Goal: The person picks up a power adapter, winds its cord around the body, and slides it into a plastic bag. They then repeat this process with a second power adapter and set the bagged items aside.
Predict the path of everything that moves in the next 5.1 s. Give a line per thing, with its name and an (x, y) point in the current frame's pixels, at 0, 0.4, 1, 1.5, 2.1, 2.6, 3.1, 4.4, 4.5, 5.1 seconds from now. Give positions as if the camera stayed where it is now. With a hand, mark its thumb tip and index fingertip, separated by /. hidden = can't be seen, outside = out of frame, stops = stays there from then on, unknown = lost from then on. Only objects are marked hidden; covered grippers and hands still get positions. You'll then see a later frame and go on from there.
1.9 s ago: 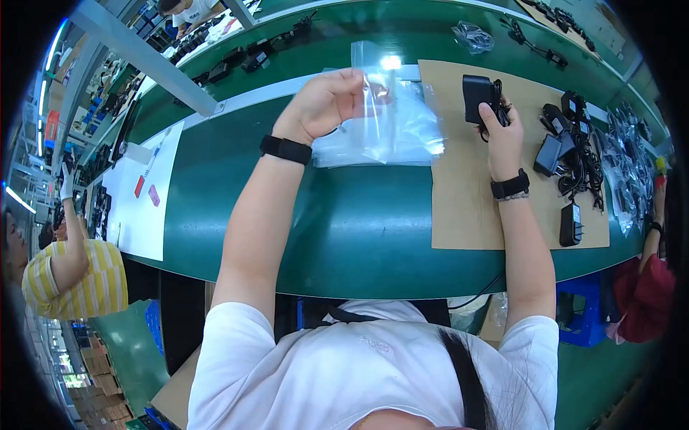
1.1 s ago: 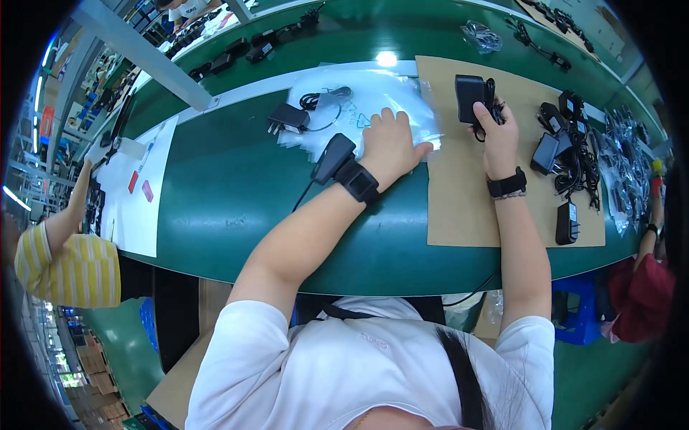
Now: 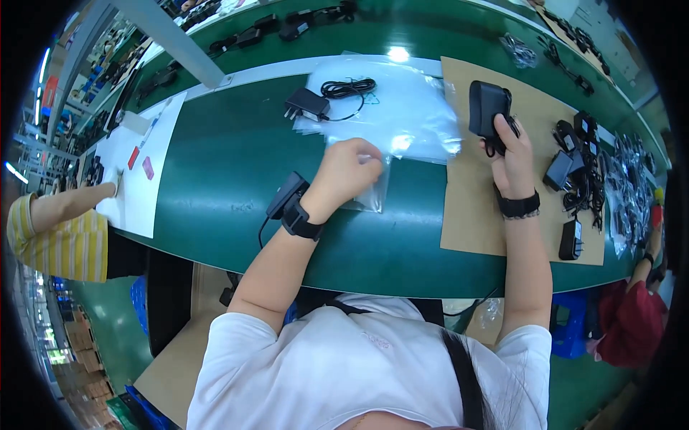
black power adapter with cord: (489, 110) (472, 121) (480, 149) (432, 183) (436, 124) (403, 131) (413, 87) (334, 108) (344, 114) (356, 130)
clear plastic bag: (368, 181) (377, 164) (409, 164) (392, 130) (426, 106) (389, 117) (423, 85) (356, 107) (370, 110) (381, 103)
left hand: (378, 164)/(378, 161) (390, 186)/(385, 183) (438, 204)/(409, 201) (437, 164)/(411, 172) (428, 170)/(410, 172) (411, 180)/(415, 175) (458, 186)/(438, 194) (334, 117)/(327, 94) (346, 125)/(334, 96) (353, 131)/(345, 103)
right hand: (501, 115)/(494, 114) (479, 125)/(472, 118) (499, 170)/(482, 152) (426, 203)/(437, 167) (439, 157)/(449, 137) (417, 164)/(409, 143) (419, 94)/(413, 88) (418, 98)/(432, 75) (395, 114)/(410, 86) (387, 106)/(361, 98)

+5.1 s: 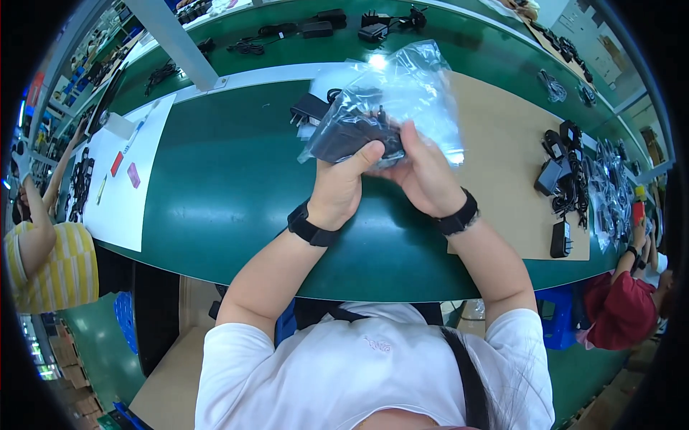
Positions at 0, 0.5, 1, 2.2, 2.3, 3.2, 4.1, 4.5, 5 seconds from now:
black power adapter with cord: (353, 139) (376, 148) (385, 166) (495, 66) stops
clear plastic bag: (379, 113) (378, 137) (385, 161) (495, 66) stops
black power adapter with cord: (372, 32) (372, 32) (372, 32) (408, 38) (406, 42) (603, 56) (502, 175) (508, 219) (411, 137)
black power adapter with cord: (375, 19) (375, 19) (375, 19) (410, 25) (412, 26) (501, 150) (536, 151) stops
left hand: (380, 143)/(369, 114) (364, 129)/(366, 127) (359, 129)/(360, 137) (334, 130)/(333, 125) (335, 133)/(335, 128) (473, 150)/(471, 98) (508, 83)/(508, 98) (513, 136)/(506, 143) (362, 96)/(413, 114)
right hand: (413, 120)/(380, 109) (397, 142)/(383, 130) (409, 139)/(388, 132) (422, 44)/(415, 31) (420, 50)/(417, 35) (623, 59)/(592, 32) (551, 150)/(543, 145) (488, 153)/(522, 95) (427, 161)/(408, 138)

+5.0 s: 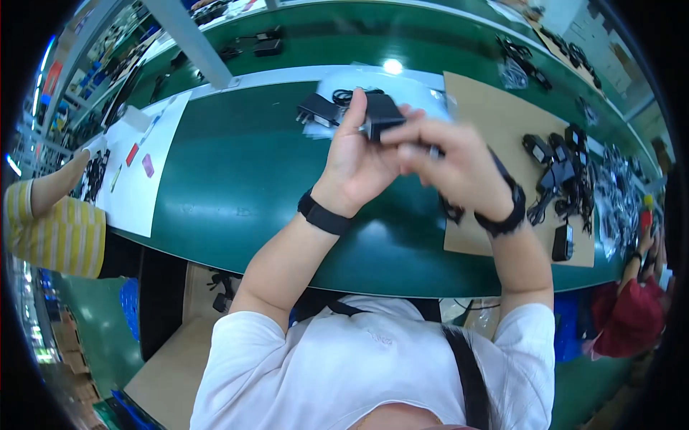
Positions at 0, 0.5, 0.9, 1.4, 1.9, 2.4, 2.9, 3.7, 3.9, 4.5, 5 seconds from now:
black power adapter with cord: (381, 116) (324, 107) (337, 133) (283, 129) (291, 132) (357, 148) (348, 144) (343, 142) (341, 142) (357, 147) (322, 123)
left hand: (355, 90)/(404, 107) (315, 91)/(310, 84) (344, 121)/(329, 112) (260, 107)/(269, 110) (265, 114)/(289, 112) (376, 146)/(353, 129) (366, 138)/(343, 127) (360, 132)/(337, 124) (358, 134)/(336, 127) (372, 145)/(344, 133) (354, 136)/(314, 116)
right hand: (411, 147)/(394, 126) (409, 124)/(396, 107) (411, 123)/(386, 120) (372, 180)/(369, 175) (361, 179)/(364, 165) (387, 139)/(390, 132) (381, 152)/(380, 124) (383, 150)/(381, 122) (385, 149)/(382, 122) (379, 165)/(378, 129) (371, 164)/(379, 120)

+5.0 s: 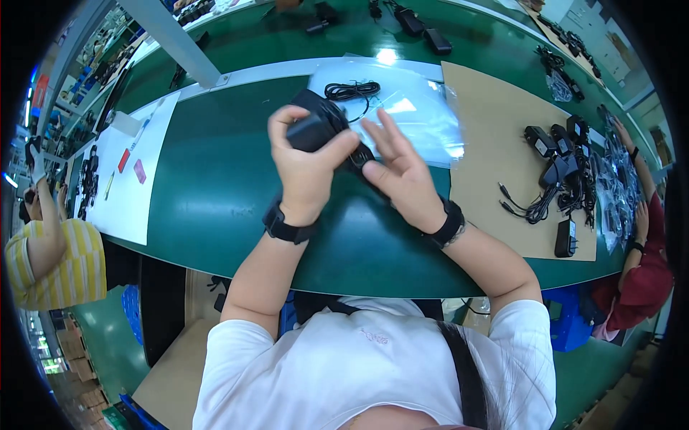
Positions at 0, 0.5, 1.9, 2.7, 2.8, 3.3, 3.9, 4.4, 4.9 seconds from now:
black power adapter with cord: (317, 124) (348, 148) (485, 75) (423, 160) (415, 127) (425, 92) (392, 100) (348, 119) (324, 113)
clear plastic bag: hidden hidden (397, 135) (381, 129) (400, 125) (437, 95) (419, 118) (375, 128) (360, 101)
left hand: (352, 137)/(307, 116) (384, 161)/(340, 132) (409, 129)/(397, 136) (422, 133)/(406, 138) (430, 145)/(412, 142) (460, 164)/(446, 160) (389, 101)/(397, 96) (362, 131)/(362, 113) (349, 120)/(344, 100)
right hand: (371, 166)/(378, 117) (387, 143)/(368, 144) (507, 82)/(488, 80) (413, 165)/(413, 128) (421, 140)/(418, 120) (427, 96)/(424, 81) (400, 114)/(406, 87) (379, 123)/(370, 105) (422, 88)/(429, 68)

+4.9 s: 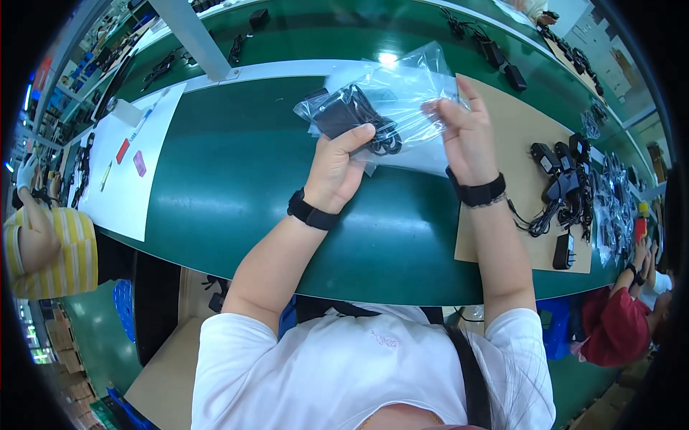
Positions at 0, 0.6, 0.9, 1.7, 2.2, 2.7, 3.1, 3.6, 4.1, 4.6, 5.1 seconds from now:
black power adapter with cord: (347, 118) (386, 129) (394, 152) (400, 97) (454, 42) stops
clear plastic bag: (382, 110) (406, 109) (398, 121) (392, 94) (454, 41) stops
black power adapter with cord: (491, 52) (491, 52) (491, 52) (491, 52) (491, 52) (543, 11) (517, 86) (263, 22) (364, 127) (367, 147) (375, 190)
left hand: (373, 128)/(367, 107) (379, 122)/(350, 93) (376, 125)/(374, 140) (322, 107)/(311, 104) (306, 117)/(299, 111) (317, 118)/(312, 114) (458, 143)/(442, 62) outside (384, 118)/(385, 107) (393, 164)/(383, 143) (399, 176)/(389, 145)
right hand: (444, 102)/(449, 82) (415, 125)/(406, 119) (420, 122)/(400, 121) (411, 84)/(393, 76) (459, 33)/(465, 27) (539, 45)/(556, 44) (542, 104)/(541, 56) (385, 195)/(354, 139) (398, 127)/(383, 100) (383, 175)/(389, 164) (391, 143)/(371, 152)

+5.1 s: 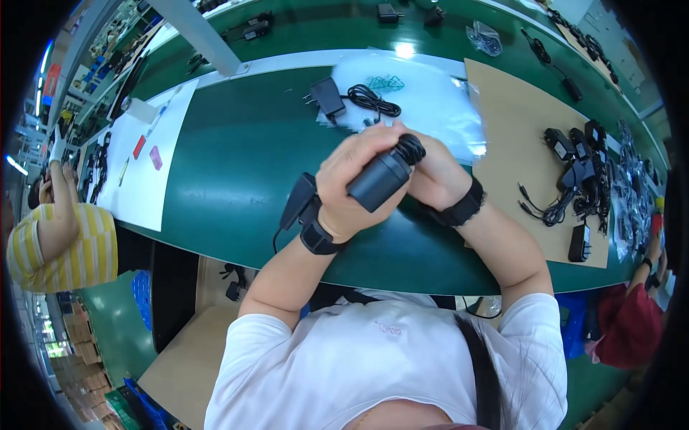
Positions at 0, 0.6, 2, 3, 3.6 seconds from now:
black power adapter with cord: (382, 176) (353, 126) (464, 80) (445, 54) (410, 74)
clear plastic bag: hidden hidden (429, 136) (442, 47) (434, 80)
left hand: (396, 159)/(381, 127) (389, 127)/(378, 103) (441, 132)/(414, 132) (458, 121)/(446, 121) (411, 34)/(377, 5)
right hand: (391, 127)/(372, 137) (383, 148)/(386, 100) (473, 86)/(465, 87) (450, 78)/(456, 58) (433, 80)/(425, 67)

